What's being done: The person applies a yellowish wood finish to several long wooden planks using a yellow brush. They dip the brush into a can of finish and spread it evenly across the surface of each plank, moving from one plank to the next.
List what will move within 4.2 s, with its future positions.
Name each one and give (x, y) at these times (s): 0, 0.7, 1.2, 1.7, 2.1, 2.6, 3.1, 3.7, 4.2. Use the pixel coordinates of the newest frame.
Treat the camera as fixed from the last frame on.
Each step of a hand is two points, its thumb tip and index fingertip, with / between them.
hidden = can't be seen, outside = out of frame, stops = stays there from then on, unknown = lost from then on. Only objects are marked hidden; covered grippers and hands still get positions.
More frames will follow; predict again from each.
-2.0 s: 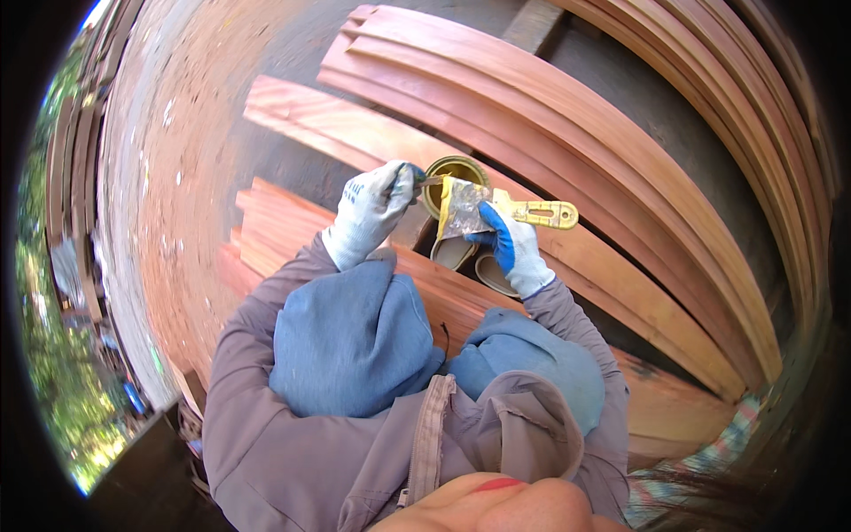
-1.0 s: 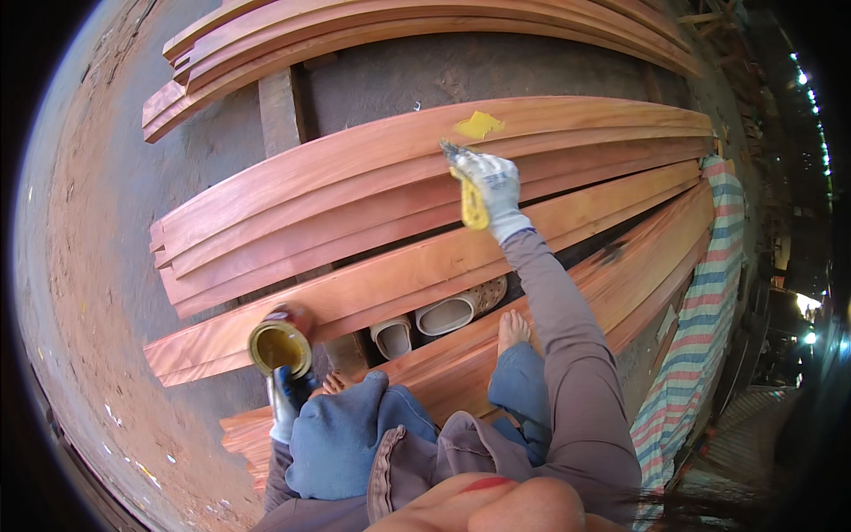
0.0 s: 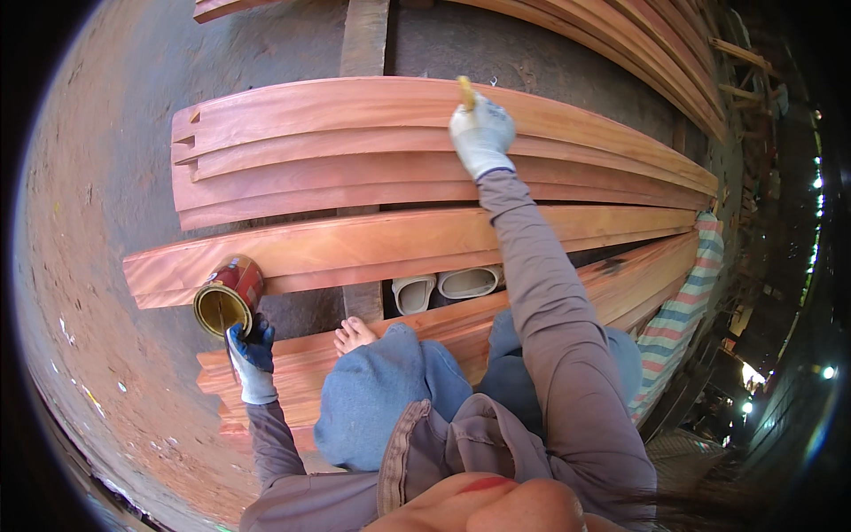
yellow-handled putty knife: (467, 94) (511, 149) (512, 139) (474, 97) (310, 108) (287, 155) (225, 90) (409, 85) (398, 61)
red tin can of yellow finish: (229, 298) (236, 281) (234, 281) (242, 282) (253, 281) (254, 282) (255, 281) (241, 284) (243, 274)
thin stirring stick: (225, 332) (228, 309) (227, 306) (238, 322) (254, 319) (257, 321) (258, 321) (237, 315) (241, 312)
left hand: (233, 325)/(240, 314) (237, 306)/(252, 298) (235, 305)/(251, 298) (244, 309)/(258, 300) (255, 310)/(262, 299) (258, 312)/(261, 299) (256, 310)/(263, 298) (240, 315)/(251, 305) (242, 301)/(252, 293)
right hand: (463, 107)/(464, 104) (501, 129)/(501, 113) (507, 130)/(507, 123) (462, 110)/(466, 109) (284, 116)/(272, 102) (283, 143)/(265, 144) (217, 105)/(211, 112) (390, 91)/(380, 95) (372, 75)/(353, 85)

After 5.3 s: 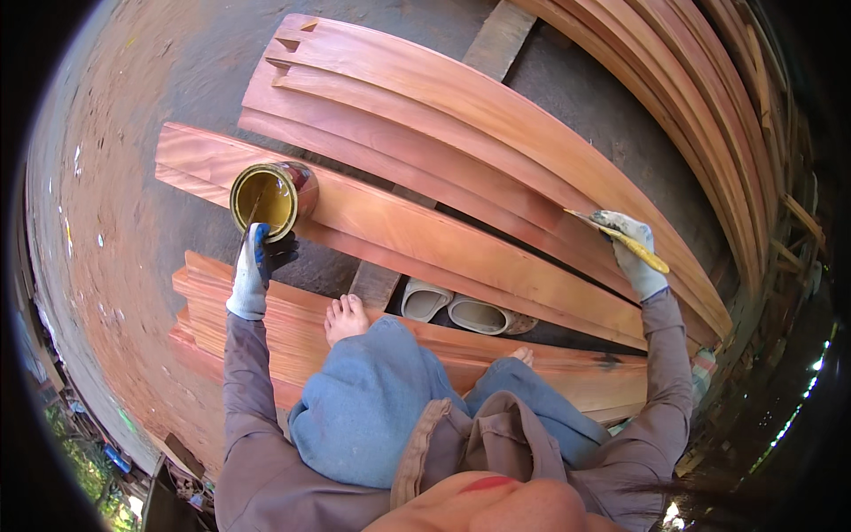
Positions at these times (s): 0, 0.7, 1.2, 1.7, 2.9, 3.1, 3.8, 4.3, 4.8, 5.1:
yellow-handled putty knife: (620, 238) (529, 260) (567, 212) (547, 209) (454, 242) (442, 247) (450, 269) (575, 382) (601, 351) (628, 314)
red tin can of yellow finish: (273, 198) (272, 190) (270, 188) (278, 192) (282, 192) (280, 192) (283, 193) (335, 221) (470, 141) (632, 127)
thin stirring stick: (249, 229) (248, 215) (249, 221) (260, 233) (266, 232) (263, 230) (261, 216) (302, 235) (400, 138) (610, 102)
left hand: (257, 223)/(278, 222) (259, 210)/(278, 215) (261, 209)/(278, 209) (268, 215)/(286, 211) (272, 220)/(282, 207) (272, 216)/(285, 208) (277, 214)/(291, 220) (316, 238)/(327, 247) (439, 144)/(439, 169) (620, 113)/(605, 147)
right hand: (608, 227)/(597, 216) (527, 240)/(538, 230) (557, 195)/(566, 181) (539, 187)/(542, 170) (447, 222)/(448, 199) (441, 227)/(438, 203) (444, 258)/(445, 232) (566, 369)/(575, 351) (600, 337)/(607, 326) (628, 301)/(632, 290)

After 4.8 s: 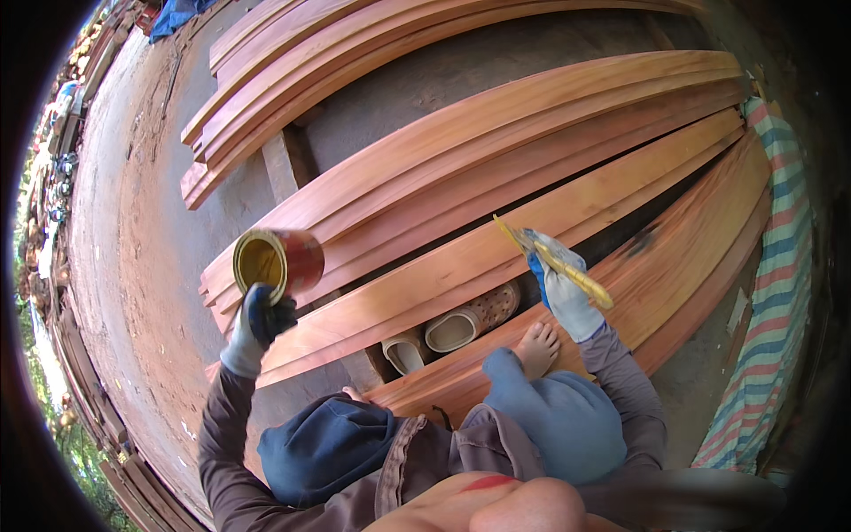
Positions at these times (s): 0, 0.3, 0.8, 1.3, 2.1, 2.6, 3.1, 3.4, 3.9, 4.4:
yellow-handled putty knife: (553, 261) (563, 194) (479, 118) (484, 87) (585, 181) (606, 83) (574, 81) (580, 90) (598, 112) (609, 115)
red tin can of yellow finish: (277, 263) (336, 121) (353, 103) (354, 105) (368, 125) (392, 97) (446, 87) (464, 89) (472, 110) (491, 100)
thin stirring stick: (241, 303) (299, 145) (336, 114) (344, 117) (358, 140) (391, 112) (451, 99) (474, 101) (492, 122) (501, 95)
left hand: (261, 285)/(282, 291) (310, 137)/(341, 155) (341, 115)/(358, 125) (346, 112)/(353, 111) (355, 137)/(354, 152) (382, 109)/(392, 118) (437, 102)/(427, 123) (455, 102)/(444, 128) (437, 93)/(432, 90) (493, 112)/(497, 142)
right hand: (533, 253)/(530, 236) (540, 188)/(535, 175) (476, 116)/(464, 118) (490, 101)/(491, 100) (567, 170)/(565, 163) (596, 78)/(610, 62) (577, 75)/(581, 58) (576, 82)/(584, 65) (581, 106)/(593, 86) (605, 110)/(608, 89)

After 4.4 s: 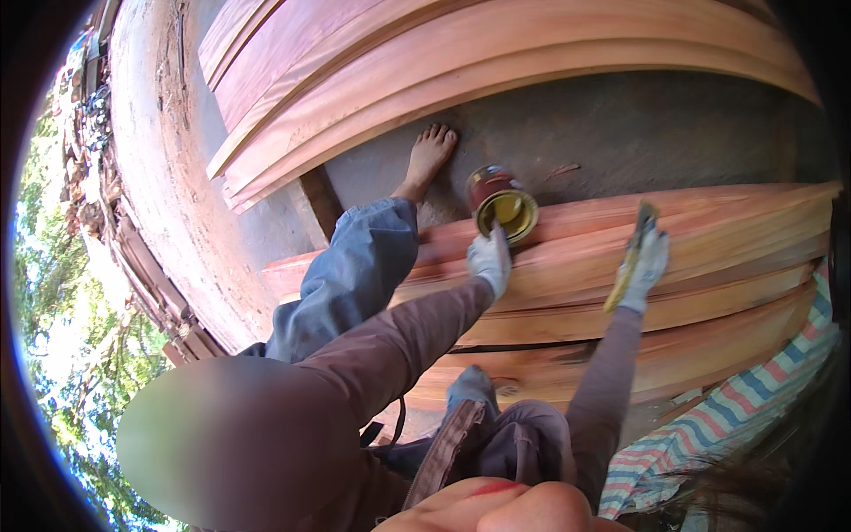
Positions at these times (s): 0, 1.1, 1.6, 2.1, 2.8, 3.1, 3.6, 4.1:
yellow-handled putty knife: (630, 258) (608, 379) (594, 454) (731, 111) (700, 55) (694, 31) (679, 37) (678, 48)
red tin can of yellow finish: (501, 205) (526, 248) (354, 58) outside outside stops
thin stirring stick: (496, 241) (498, 262) (313, 87) outside outside stops
left hand: (498, 222)/(499, 239) (495, 234)/(493, 265) (367, 72)/(384, 112) outside outside outside/(460, 9) (420, 137)/(433, 148) (543, 194)/(551, 201)
right hand: (637, 239)/(654, 224) (609, 370)/(617, 364) (579, 444)/(596, 433) (722, 91)/(721, 69) (696, 36)/(685, 19) (693, 19)/(681, 1) (678, 21)/(663, 5) (669, 23)/(656, 6)

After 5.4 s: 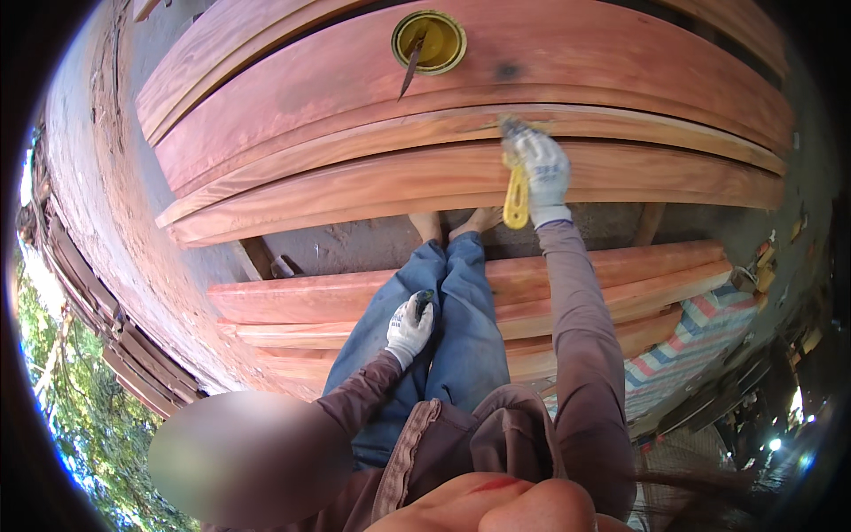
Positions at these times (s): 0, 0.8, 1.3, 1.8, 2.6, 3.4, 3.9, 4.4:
yellow-handled putty knife: (515, 172) (562, 147) (551, 89) (616, 97) (658, 251) (702, 294) (667, 306) (678, 312)
red tin can of yellow finish: (428, 43) (428, 43) (428, 43) (428, 43) (368, 49) (714, 40) stops
thin stirring stick: (412, 65) (412, 65) (412, 65) (412, 65) (342, 70) (722, 47) stops
left hand: (429, 306)/(425, 296) (479, 292)/(475, 280) (540, 290)/(531, 279) (525, 285)/(515, 272) (355, 69)/(341, 75) (674, 35)/(655, 37) (768, 187)/(779, 183) (521, 194)/(523, 159)
right hand: (514, 159)/(509, 141) (561, 133)/(549, 116) (545, 76)/(525, 72) (594, 97)/(596, 81) (644, 231)/(649, 223) (700, 283)/(700, 280) (667, 294)/(665, 293) (680, 299)/(676, 297)

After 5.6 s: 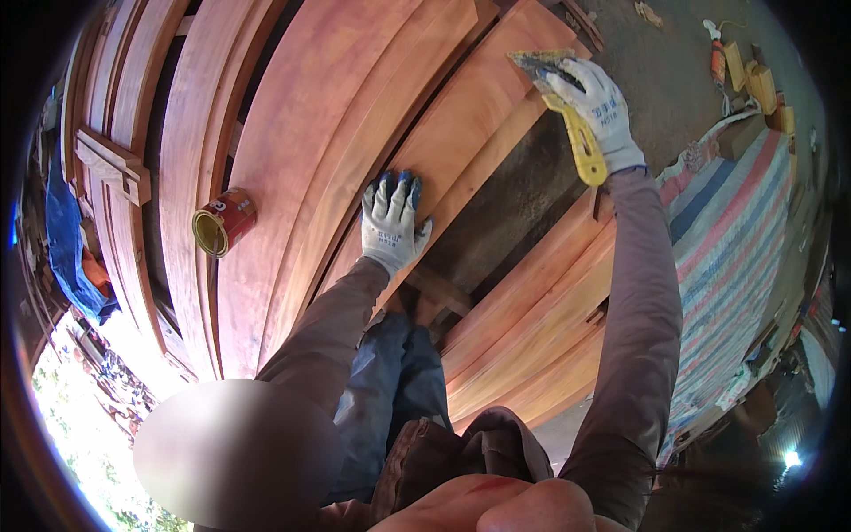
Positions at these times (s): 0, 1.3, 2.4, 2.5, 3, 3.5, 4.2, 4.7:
yellow-handled putty knife: (564, 110) (543, 76) (505, 111) (467, 192) (481, 173) (517, 134) (516, 170) (410, 257)
left hand: (425, 220)/(416, 180) (429, 230)/(421, 189) (405, 206)/(384, 174) (405, 206)/(385, 175) (403, 205)/(386, 173) (404, 197)/(388, 169) (360, 284)/(337, 259) (359, 284)/(337, 259)
right hand: (563, 96)/(547, 81) (541, 74)/(535, 58) (497, 94)/(488, 87) (463, 169)/(455, 156) (484, 158)/(475, 143) (506, 122)/(500, 104) (485, 156)/(488, 143) (400, 224)/(400, 219)

